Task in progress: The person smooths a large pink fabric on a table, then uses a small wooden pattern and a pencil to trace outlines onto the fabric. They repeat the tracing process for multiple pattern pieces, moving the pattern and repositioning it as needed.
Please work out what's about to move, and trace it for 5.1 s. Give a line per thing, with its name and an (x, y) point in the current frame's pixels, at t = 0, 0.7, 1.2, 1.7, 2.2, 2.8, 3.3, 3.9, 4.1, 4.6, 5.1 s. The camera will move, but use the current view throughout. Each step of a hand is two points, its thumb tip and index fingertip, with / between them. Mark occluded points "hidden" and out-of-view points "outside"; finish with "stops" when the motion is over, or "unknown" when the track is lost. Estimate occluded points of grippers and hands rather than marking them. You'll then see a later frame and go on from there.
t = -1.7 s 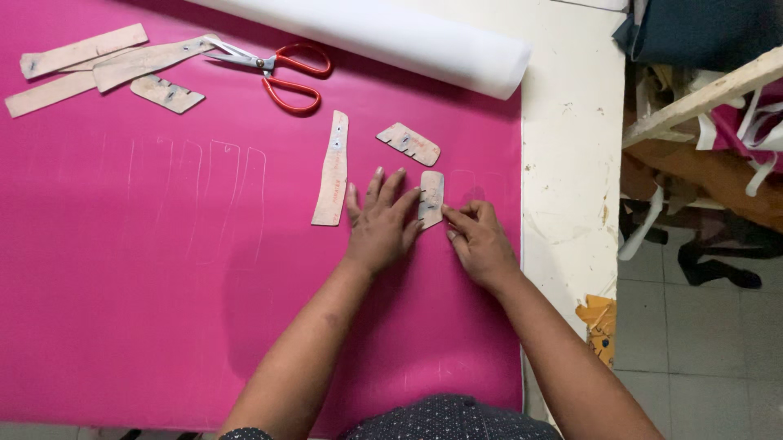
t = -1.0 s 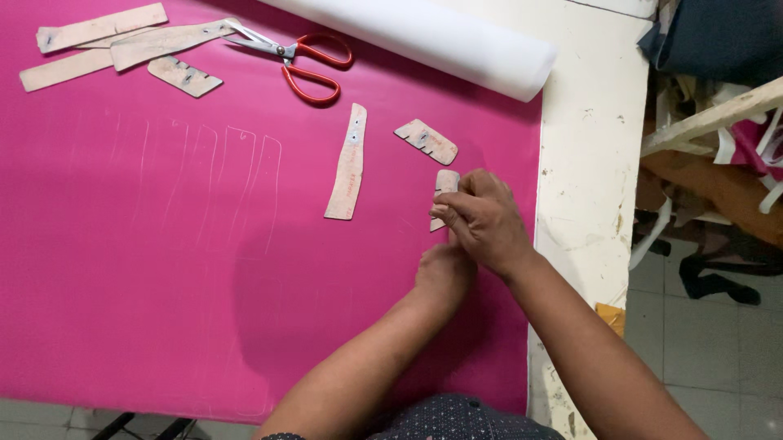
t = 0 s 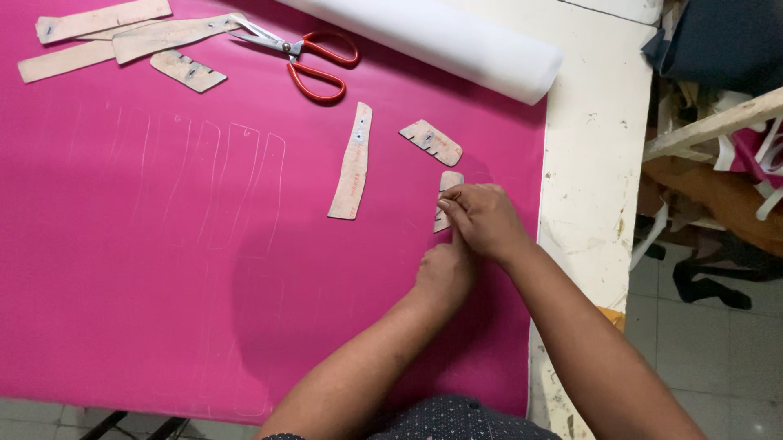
small notched wooden pattern: (447, 202) (448, 203) (450, 195) (451, 197) (451, 201) (451, 200) (449, 200) (422, 197) stops
thin tracing pencil: hidden hidden hidden hidden (463, 222) (459, 206) (457, 206) (454, 210) hidden hidden hidden
left hand: (462, 255)/(446, 214) (462, 248)/(454, 226) (457, 240)/(451, 224) (442, 224)/(453, 222) (439, 222)/(444, 218) (438, 224)/(437, 208) (439, 222)/(439, 206) (392, 203)/(391, 187) (405, 210)/(404, 189) (406, 213)/(406, 195) (405, 212)/(407, 195)
right hand: (442, 201)/(445, 200) (447, 176)/(451, 174) (445, 167)/(452, 167) (473, 170)/(477, 169) (471, 223)/(473, 221) (474, 203)/(473, 202) (471, 200)/(466, 205) (447, 218)/(442, 198) (440, 231)/(434, 203) (439, 232)/(431, 200) (435, 237)/(432, 203)

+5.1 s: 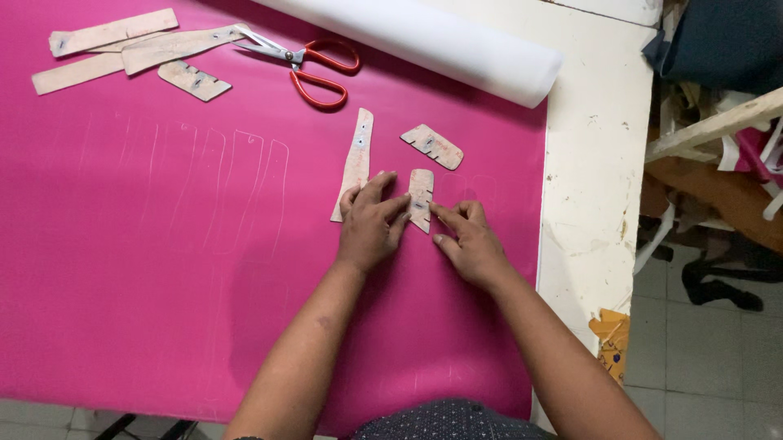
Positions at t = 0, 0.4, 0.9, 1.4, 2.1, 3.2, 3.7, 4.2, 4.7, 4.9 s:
thin tracing pencil: hidden hidden hidden hidden hidden (434, 202) (432, 220) (436, 235) (415, 219) (436, 212)
left hand: (407, 215)/(409, 199) (433, 235)/(414, 202) (436, 242)/(414, 207) (431, 243)/(413, 205) (434, 241)/(414, 208) (413, 220)/(413, 215) (412, 219)/(409, 220) (406, 221)/(412, 220) (403, 216)/(413, 217) (414, 220)/(413, 212)
right hand: (436, 240)/(433, 207) (446, 183)/(446, 184) (403, 192)/(408, 192) (405, 190)/(408, 191) (418, 157)/(424, 157) (438, 204)/(441, 200) (436, 225)/(438, 221) (439, 237)/(442, 234) (421, 226)/(419, 220) (440, 214)/(441, 210)

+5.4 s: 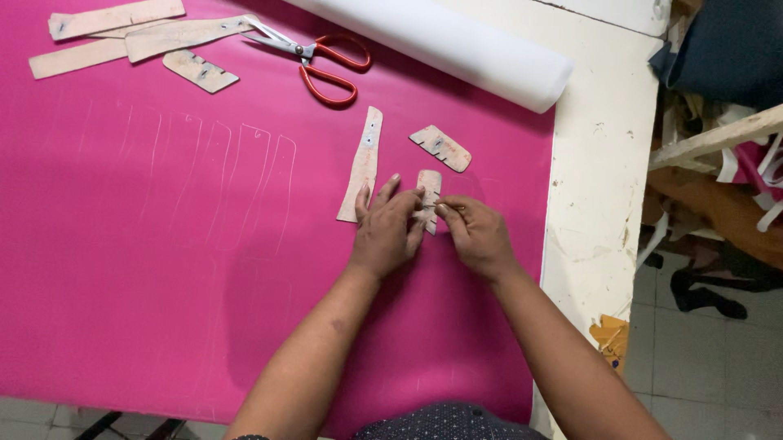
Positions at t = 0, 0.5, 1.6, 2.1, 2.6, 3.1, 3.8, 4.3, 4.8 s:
small notched wooden pattern: (428, 199) (426, 195) (397, 224) stops
thin tracing pencil: (434, 204) hidden hidden (481, 299) (471, 354) (482, 328) (547, 265) (544, 269) (543, 254)
left hand: (421, 222)/(419, 203) (436, 241)/(438, 212) (327, 433)/(321, 396) (173, 379)/(165, 342) (143, 314)/(142, 311) (152, 316)/(144, 315) stops
right hand: (447, 211)/(443, 206) (482, 300)/(476, 287) (485, 319)/(492, 295) (463, 301)/(475, 294) (472, 345)/(450, 348) (466, 319)/(467, 308) (529, 255)/(534, 256) (528, 258)/(531, 260) (527, 245)/(531, 246)

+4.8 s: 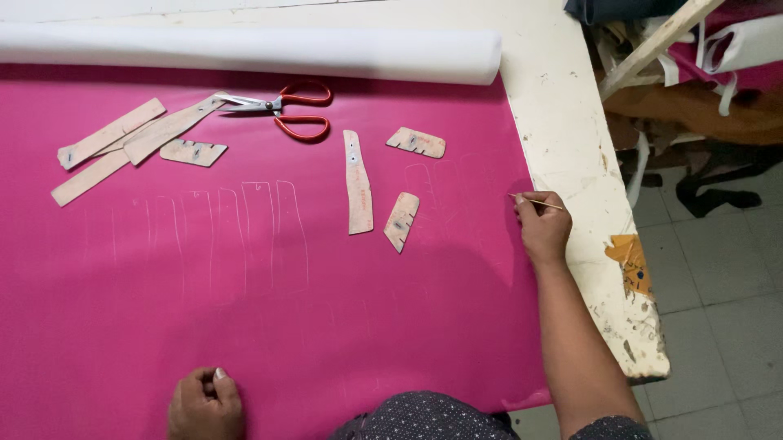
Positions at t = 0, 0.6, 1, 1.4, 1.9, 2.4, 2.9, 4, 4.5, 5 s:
thin tracing pencil: (537, 202) (513, 203) (514, 204) (515, 217) (513, 218) (485, 210) (489, 218) (457, 211) (459, 221) (455, 225)
right hand: (520, 199)/(525, 199) (497, 201)/(499, 202) (497, 202)/(499, 203) (497, 213)/(500, 214) (497, 214)/(500, 216) (469, 208)/(471, 207) (471, 218)/(475, 217) (439, 212)/(443, 211) (442, 220)/(445, 220) (442, 226)/(442, 226)

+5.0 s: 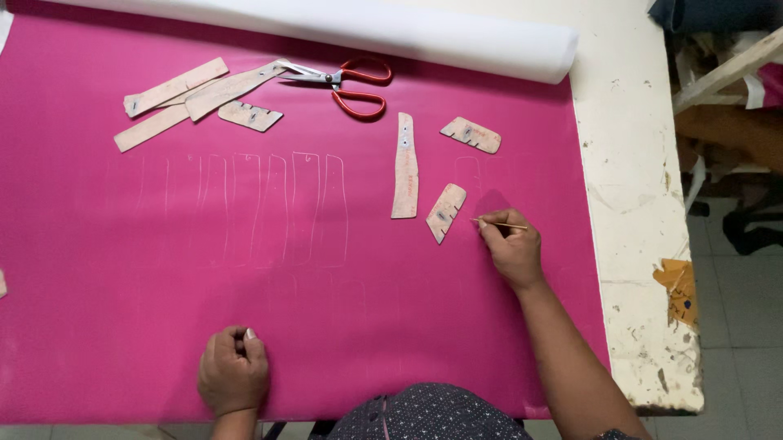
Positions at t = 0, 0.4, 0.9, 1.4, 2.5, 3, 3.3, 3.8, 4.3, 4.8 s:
long tapered wooden pattern: (405, 169) (406, 168) (362, 187) (357, 197) (367, 208) stops
thin tracing pencil: (500, 224) (466, 214) (424, 201) (381, 189) hidden hidden hidden hidden hidden hidden
left hand: (250, 335)/(244, 337) (250, 332)/(245, 333) (251, 336)/(244, 333) (251, 343)/(244, 336) (358, 260)/(351, 207) (357, 260)/(352, 207) (356, 260)/(352, 209) stops
right hand: (487, 224)/(486, 223) (418, 202)/(424, 186) (375, 217)/(394, 200) (367, 208)/(377, 199) (369, 264)/(378, 242) (370, 258)/(375, 221) stops

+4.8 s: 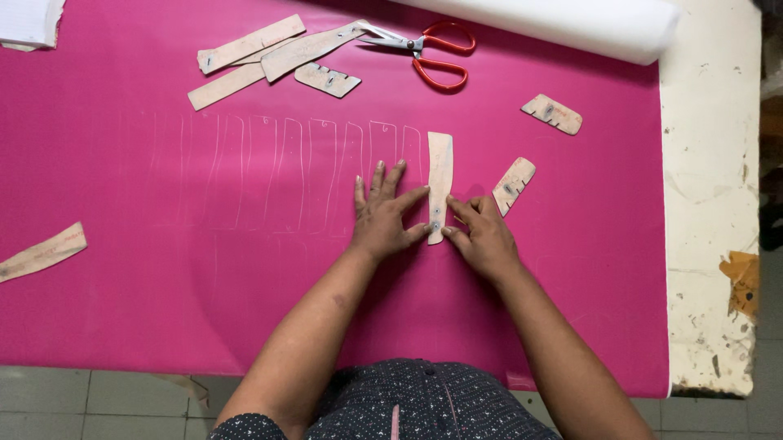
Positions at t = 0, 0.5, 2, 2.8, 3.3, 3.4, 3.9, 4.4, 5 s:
thin tracing pencil: hidden hidden hidden (448, 222) (438, 244) (436, 245) (434, 229) (444, 212) (441, 225)
left hand: (430, 231)/(426, 189) (443, 227)/(434, 199) (443, 226)/(441, 215) (434, 226)/(433, 207) (434, 227)/(436, 199) (433, 223)/(437, 198) (423, 201)/(436, 198) (430, 207)/(434, 199) (430, 208)/(436, 198)
right hand: (444, 232)/(450, 199) (459, 177)/(456, 170) (441, 122)/(446, 121) (452, 224)/(455, 221) (442, 247)/(444, 243) (440, 249)/(442, 245) (436, 234)/(440, 229) (454, 212)/(456, 211) (449, 226)/(451, 223)

